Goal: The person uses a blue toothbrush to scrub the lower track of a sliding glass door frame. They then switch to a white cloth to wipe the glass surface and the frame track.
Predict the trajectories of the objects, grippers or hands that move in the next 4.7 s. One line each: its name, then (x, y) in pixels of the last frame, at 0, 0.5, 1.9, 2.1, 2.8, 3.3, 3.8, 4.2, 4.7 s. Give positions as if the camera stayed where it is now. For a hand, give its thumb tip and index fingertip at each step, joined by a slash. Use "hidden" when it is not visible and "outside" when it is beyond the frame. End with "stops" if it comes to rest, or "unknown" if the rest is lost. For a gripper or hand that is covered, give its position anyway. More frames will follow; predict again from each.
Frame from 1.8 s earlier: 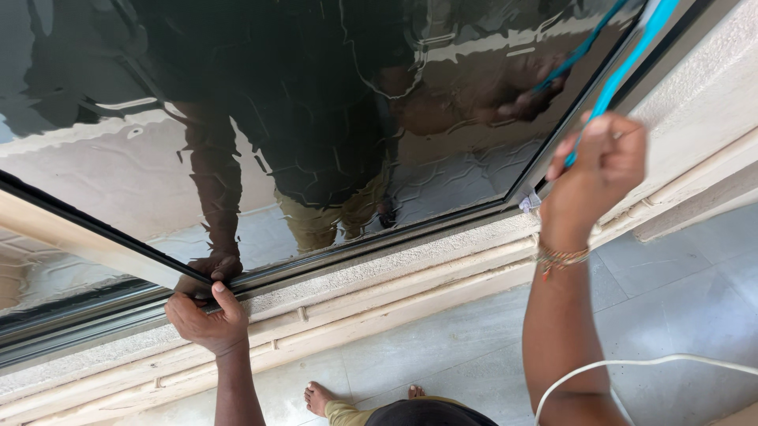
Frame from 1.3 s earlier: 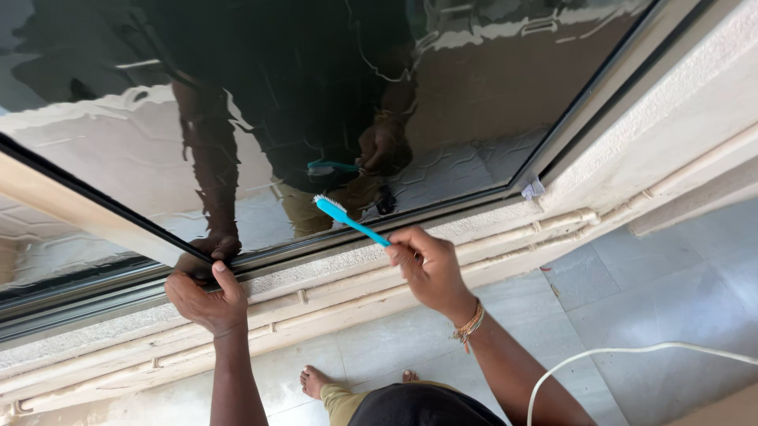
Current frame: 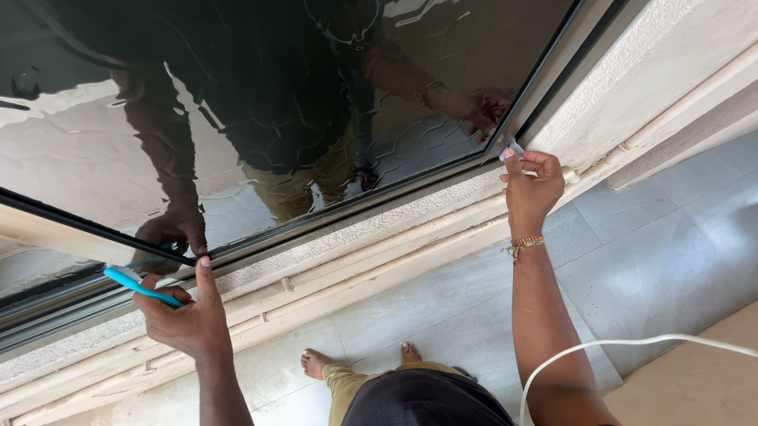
blue toothbrush: (148, 291) (139, 300) (130, 320) (133, 320) (137, 319) (135, 317) (140, 313) (112, 308) (111, 236)
white-lilac cloth: (512, 149) (519, 154) (370, 220) (385, 213) (462, 172) (525, 115) (563, 31) (417, 144) (396, 152)
left hand: (204, 262)/(161, 274) (187, 267)/(161, 276) (166, 279)/(151, 290) (166, 279)/(151, 291) (170, 277)/(156, 291) (170, 278)/(155, 292) (167, 286)/(152, 292) (97, 298)/(68, 268) (61, 243)/outside
right hand: (508, 149)/(522, 155) (526, 160)/(530, 163) (354, 243)/(353, 232) (372, 231)/(363, 221) (446, 191)/(444, 175) (514, 132)/(524, 123) (543, 51)/(566, 18) (414, 164)/(416, 138) (398, 160)/(393, 144)

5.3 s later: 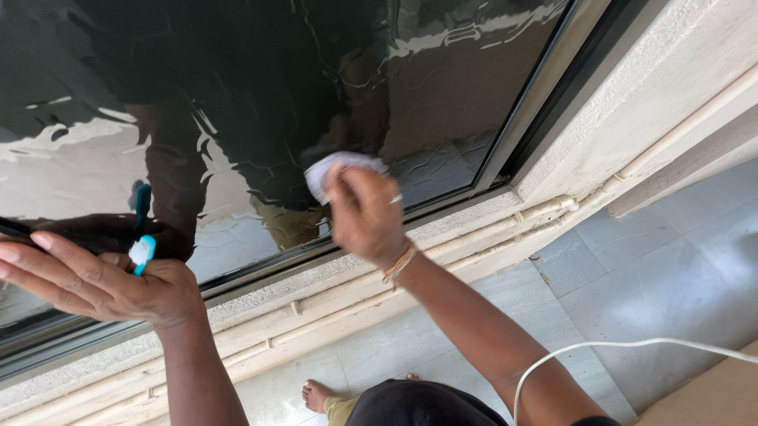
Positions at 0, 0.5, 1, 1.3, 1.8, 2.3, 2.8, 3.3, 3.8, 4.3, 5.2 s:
blue toothbrush: (142, 257) (164, 267) (171, 264) (175, 264) (170, 264) (167, 275) (169, 274) (163, 280) (139, 307) (85, 320) (66, 296)
white-lilac cloth: (340, 173) (441, 111) (228, 178) (313, 121) (628, 50) (627, 47) (513, 161) (565, 77) (381, 89) (117, 159) (232, 275)
left hand: (108, 260)/(46, 233) (129, 263)/(75, 236) (162, 262)/(90, 234) (155, 254)/(98, 230) (140, 255)/(92, 234) (131, 269)/(94, 243) (150, 267)/(96, 242) (127, 271)/(56, 270) (116, 284)/(49, 264) (74, 281)/(59, 264) (93, 259)/(94, 262)
right hand: (328, 188)/(316, 164) (432, 119)/(442, 92) (236, 211)/(222, 178) (314, 145)/(316, 106) (645, 38)/(673, 8) (627, 14)/(622, 26) (508, 167)/(514, 157) (539, 98)/(558, 71) (346, 148)/(353, 93) (124, 241)/(91, 196) (229, 312)/(214, 286)

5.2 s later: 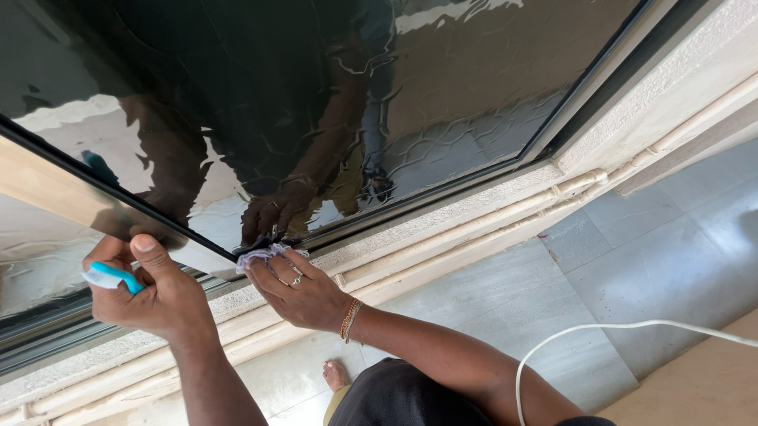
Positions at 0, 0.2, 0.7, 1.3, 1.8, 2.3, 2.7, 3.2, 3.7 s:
blue toothbrush: (116, 277) (116, 277) (120, 273) (122, 268) (120, 268) (122, 264) (118, 263) (129, 261) (160, 271)
white-lilac cloth: (268, 256) (270, 259) (408, 211) (485, 170) (296, 245) (179, 139) (269, 232) (335, 79) (306, 232)
left hand: (142, 239)/(138, 242) (143, 240)/(142, 250) (149, 256)/(143, 258) (147, 251)/(150, 260) (145, 251)/(148, 263) (146, 247)/(144, 253) (143, 245)/(145, 253) (150, 246)/(146, 250) (174, 257)/(183, 258)
right hand: (266, 292)/(251, 266) (268, 289)/(255, 266) (410, 228)/(396, 217) (486, 171)/(495, 166) (302, 268)/(286, 250) (187, 185)/(152, 162) (267, 263)/(246, 246) (340, 108)/(317, 88) (311, 253)/(294, 240)

